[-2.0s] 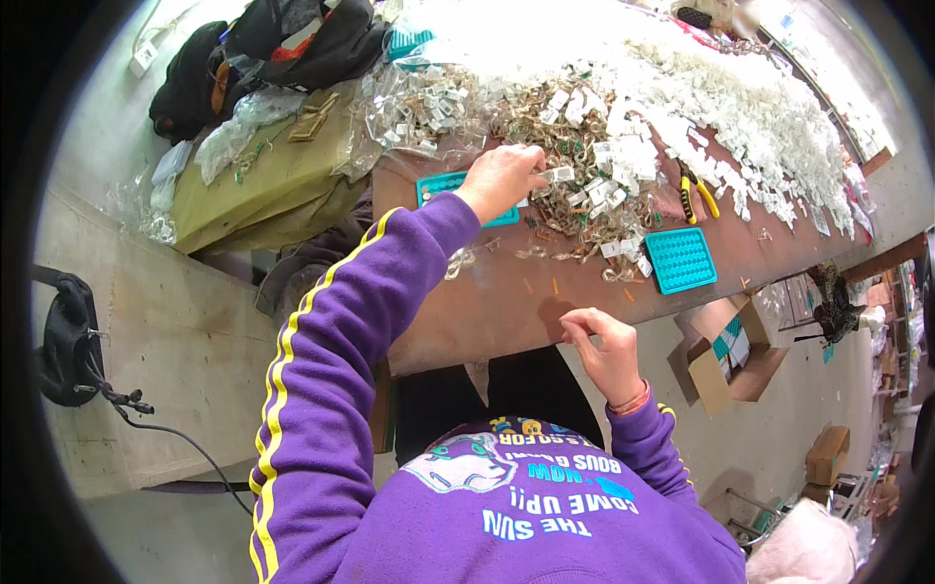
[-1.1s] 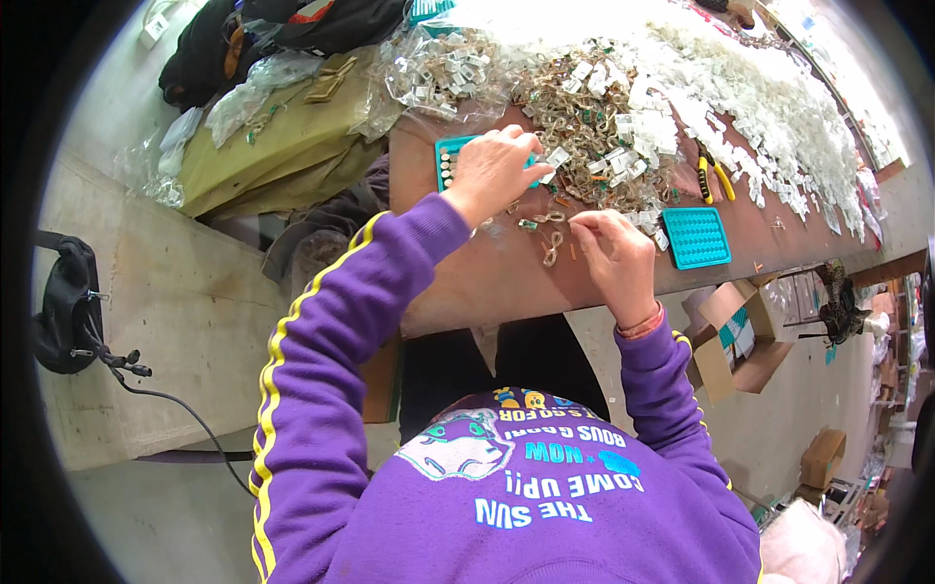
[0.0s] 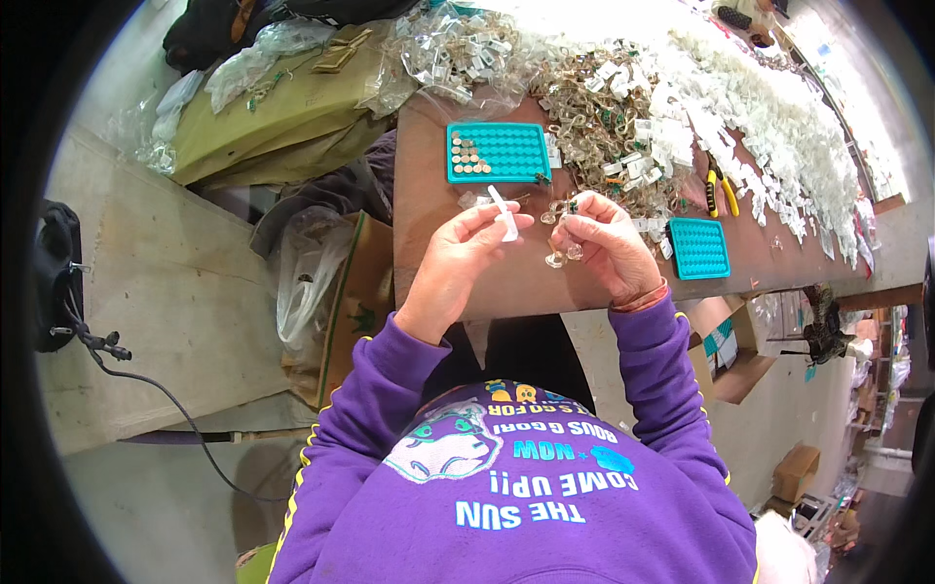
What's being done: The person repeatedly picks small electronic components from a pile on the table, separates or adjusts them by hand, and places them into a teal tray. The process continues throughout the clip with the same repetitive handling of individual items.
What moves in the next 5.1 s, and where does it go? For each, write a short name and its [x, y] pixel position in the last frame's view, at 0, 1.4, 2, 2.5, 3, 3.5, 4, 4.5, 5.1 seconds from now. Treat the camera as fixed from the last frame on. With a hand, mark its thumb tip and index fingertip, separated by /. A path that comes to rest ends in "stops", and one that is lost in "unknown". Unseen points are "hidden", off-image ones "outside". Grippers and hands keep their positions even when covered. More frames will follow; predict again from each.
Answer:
white plastic battery case: [504, 216] [542, 245] [559, 285] [519, 245] [526, 243] [520, 233] [506, 210] [449, 177] [449, 173]
coiled LED wire with green circuit board: [560, 242] [546, 308] [536, 352] [537, 322] [537, 297] [536, 295] [517, 265] [486, 213] [479, 211]
left hand: [502, 223]/[514, 206] [537, 269]/[531, 256] [552, 306]/[546, 292] [521, 267]/[511, 262] [528, 264]/[516, 260] [522, 243]/[509, 242] [493, 212]/[495, 215] [441, 180]/[442, 181] [438, 179]/[443, 175]
right hand: [572, 216]/[567, 208] [554, 278]/[554, 280] [545, 295]/[555, 293] [531, 278]/[526, 282] [544, 270]/[547, 274] [541, 261]/[542, 267] [524, 241]/[516, 233] [504, 144]/[500, 140] [472, 130]/[470, 128]

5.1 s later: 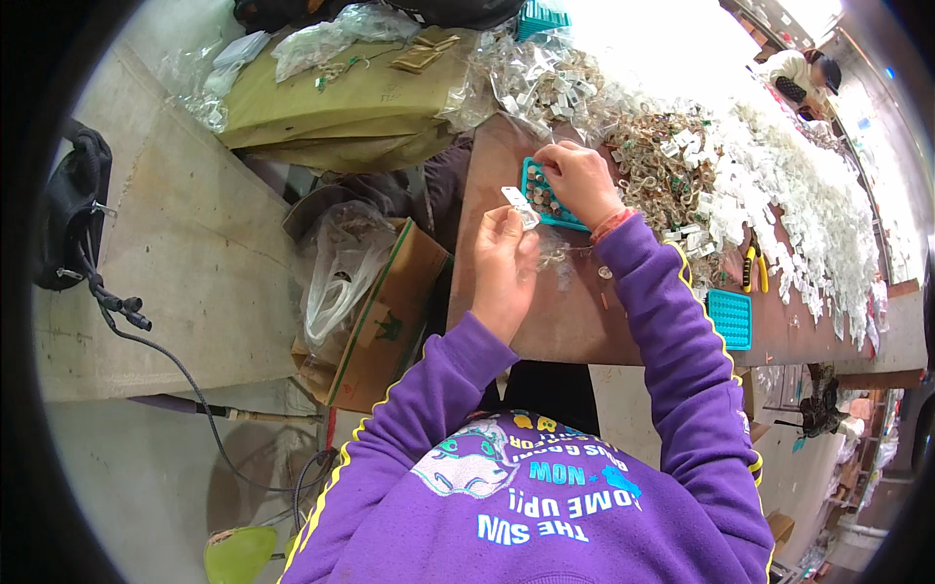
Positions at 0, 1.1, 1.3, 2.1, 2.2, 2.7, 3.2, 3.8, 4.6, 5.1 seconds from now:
white plastic battery case: [520, 207] [561, 218] [559, 220] [555, 206] [557, 205] [574, 208] [565, 206] [576, 233] [576, 243] [544, 215]
coiled LED wire with green circuit board: [546, 254] [548, 264] [546, 266] hidden hidden hidden hidden [549, 282] [560, 284] [538, 246]
left hand: [509, 211]/[514, 208] [546, 222]/[550, 219] [541, 220]/[548, 218] [541, 206]/[549, 209] [542, 204]/[548, 206] [568, 210]/[567, 211] [558, 208]/[561, 210] [558, 223]/[571, 220] [569, 242]/[578, 233] [528, 215]/[538, 198]
right hand: [544, 167]/[542, 164] [574, 226]/[569, 214] [569, 231]/[561, 220] [556, 177]/[553, 173] [557, 175]/[556, 170] [588, 214]/[587, 210] [584, 227]/[569, 210] [581, 217]/[578, 213] [582, 257]/[580, 235] [588, 257]/[586, 240]

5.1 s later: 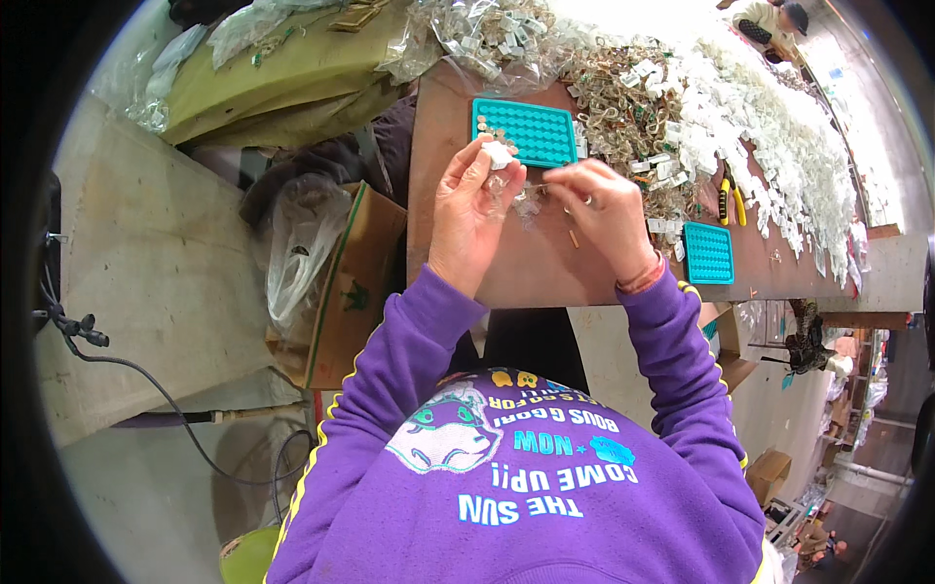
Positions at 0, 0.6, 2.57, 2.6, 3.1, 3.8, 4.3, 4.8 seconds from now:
white plastic battery case: [498, 153] [497, 154] [551, 202] [551, 201] [599, 249] hidden hidden hidden
coiled LED wire with green circuit board: [495, 187] [496, 201] [517, 232] [517, 232] hidden hidden hidden hidden
white plastic battery case: hidden hidden hidden hidden hidden [633, 68] [541, 57] [475, 216]
left hand: [482, 155]/[490, 137] [481, 156]/[483, 137] [544, 187]/[557, 184] [543, 188]/[556, 184] [588, 264]/[597, 255] [637, 78]/[620, 60] [552, 34]/[551, 36] [474, 179]/[485, 175]
right hand: [551, 194]/[547, 176] [546, 236]/[542, 224] [568, 201]/[573, 196] [567, 201]/[572, 196] [643, 215]/[643, 200] [649, 281]/[643, 276] [651, 146]/[648, 141] [644, 77]/[640, 74]

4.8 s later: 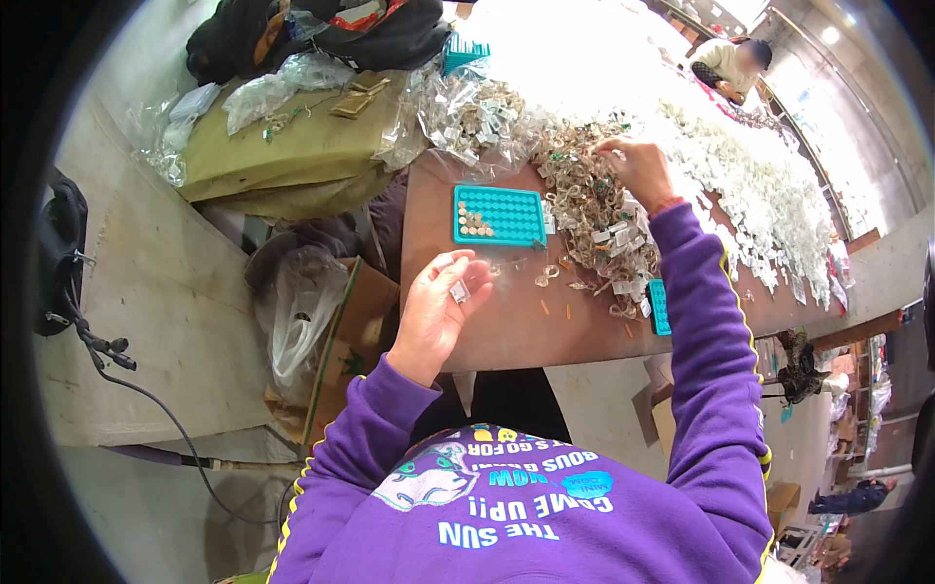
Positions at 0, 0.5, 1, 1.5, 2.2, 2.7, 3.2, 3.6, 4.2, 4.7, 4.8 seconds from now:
white plastic battery case: [459, 291] [473, 312] [472, 317] [479, 321] [460, 299] [453, 309] [468, 325] [472, 315] [473, 315] [485, 311] [487, 301]
coiled LED wire with green circuit board: hidden hidden hidden [575, 187] [527, 307] [521, 351] [532, 321] [527, 365] [533, 366] [538, 340] [539, 341]
left hand: [457, 259]/[466, 255] [479, 284]/[489, 278] [480, 291]/[489, 285] [484, 292]/[492, 288] [491, 289]/[502, 275] [490, 301]/[497, 294] [510, 317]/[511, 305] [515, 318]/[522, 313] [514, 320]/[518, 317] [489, 303]/[497, 285] [493, 309]/[500, 287]
right hand: [604, 151]/[601, 149] [590, 154]/[579, 145] [593, 173]/[589, 170] [574, 179]/[583, 177] [544, 330]/[532, 319] [538, 369]/[525, 357] [537, 332]/[542, 309] [532, 336]/[532, 322] [541, 337]/[540, 324] [537, 315]/[535, 309] [539, 312]/[533, 308]

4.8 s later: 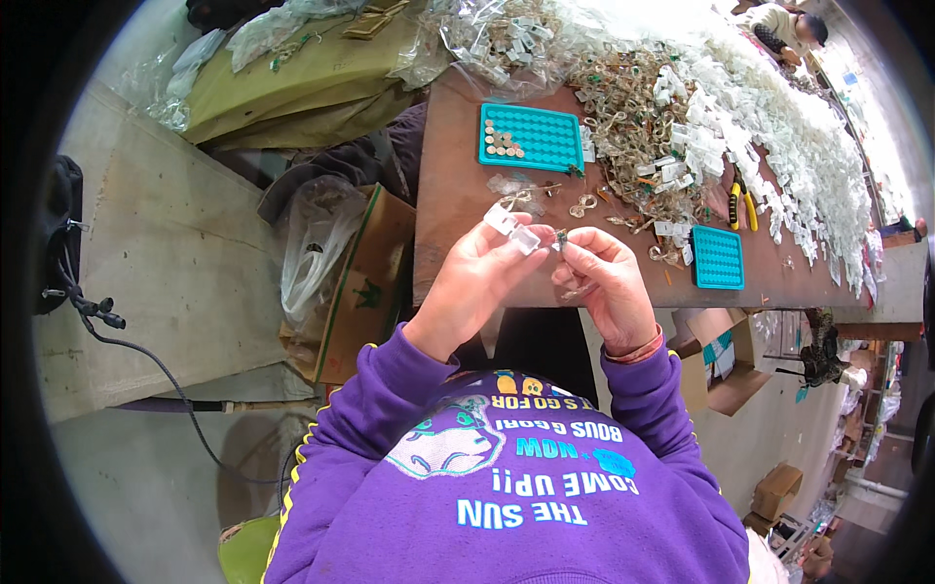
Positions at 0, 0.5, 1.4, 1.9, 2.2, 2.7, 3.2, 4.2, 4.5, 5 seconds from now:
white plastic battery case: [513, 229] [533, 230] [528, 236] [531, 235] [519, 230] [471, 149] [482, 145] [504, 149] [505, 150] [485, 148]
coiled LED wire with green circuit board: [570, 279] [561, 295] [567, 290] [575, 296] [560, 281] [526, 237] [497, 201] stops
left hand: [519, 239]/[528, 215] [534, 257]/[524, 237] [533, 259]/[520, 249] [530, 261]/[520, 251] [516, 245]/[509, 240] [457, 153]/[467, 150] [464, 150]/[475, 145] [486, 156]/[495, 151] [485, 155]/[494, 153] [465, 152]/[478, 149]
right hand: [572, 246]/[565, 241] [555, 257]/[546, 256] [546, 280]/[544, 276] [546, 273]/[550, 269] [536, 274]/[533, 273] [535, 158]/[541, 148] [528, 147]/[535, 142] [514, 163]/[511, 154] [512, 158]/[503, 145] [522, 131]/[517, 122]

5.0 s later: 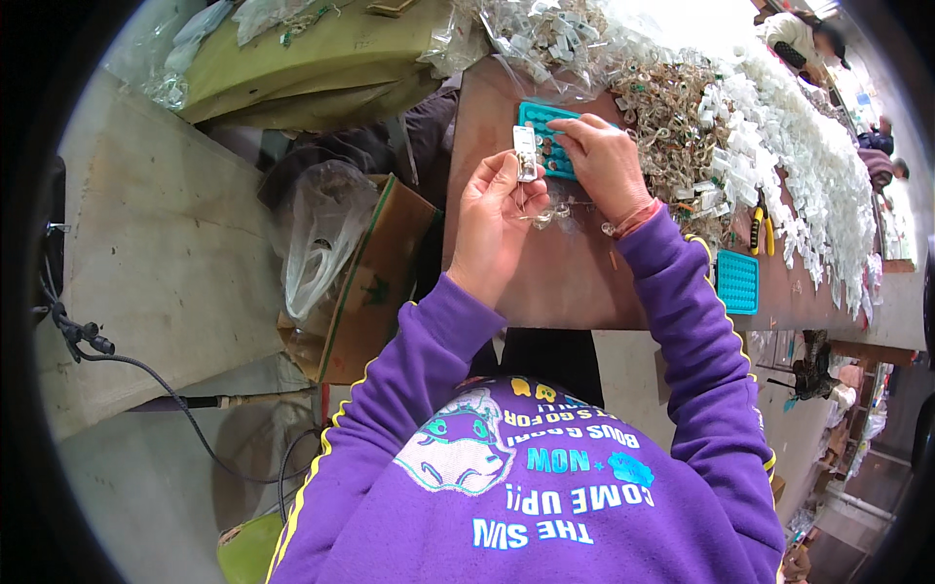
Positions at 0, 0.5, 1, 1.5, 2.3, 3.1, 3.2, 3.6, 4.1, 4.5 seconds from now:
white plastic battery case: [524, 153] [536, 153] [530, 152] [589, 207] [576, 251] [534, 226] stops
coiled LED wire with green circuit board: [536, 216] [541, 219] [539, 219] [561, 267] [580, 289] [553, 273] [560, 268] [552, 277] stops
left hand: [503, 156]/[516, 154] [521, 161]/[526, 158] [512, 161]/[521, 157] [565, 195]/[586, 188] [555, 236]/[573, 231] [517, 227]/[522, 206] [521, 227]/[525, 206] [526, 230]/[532, 210] [524, 220]/[536, 204] [521, 219]/[534, 202]
right hand: [561, 136]/[556, 125] [556, 157]/[558, 149] [547, 182]/[541, 161] [591, 193]/[589, 186] [578, 269]/[587, 231] [582, 236]/[580, 226] [588, 235]/[585, 226] [582, 236]/[580, 224] [581, 233]/[581, 224] [603, 213]/[599, 198]

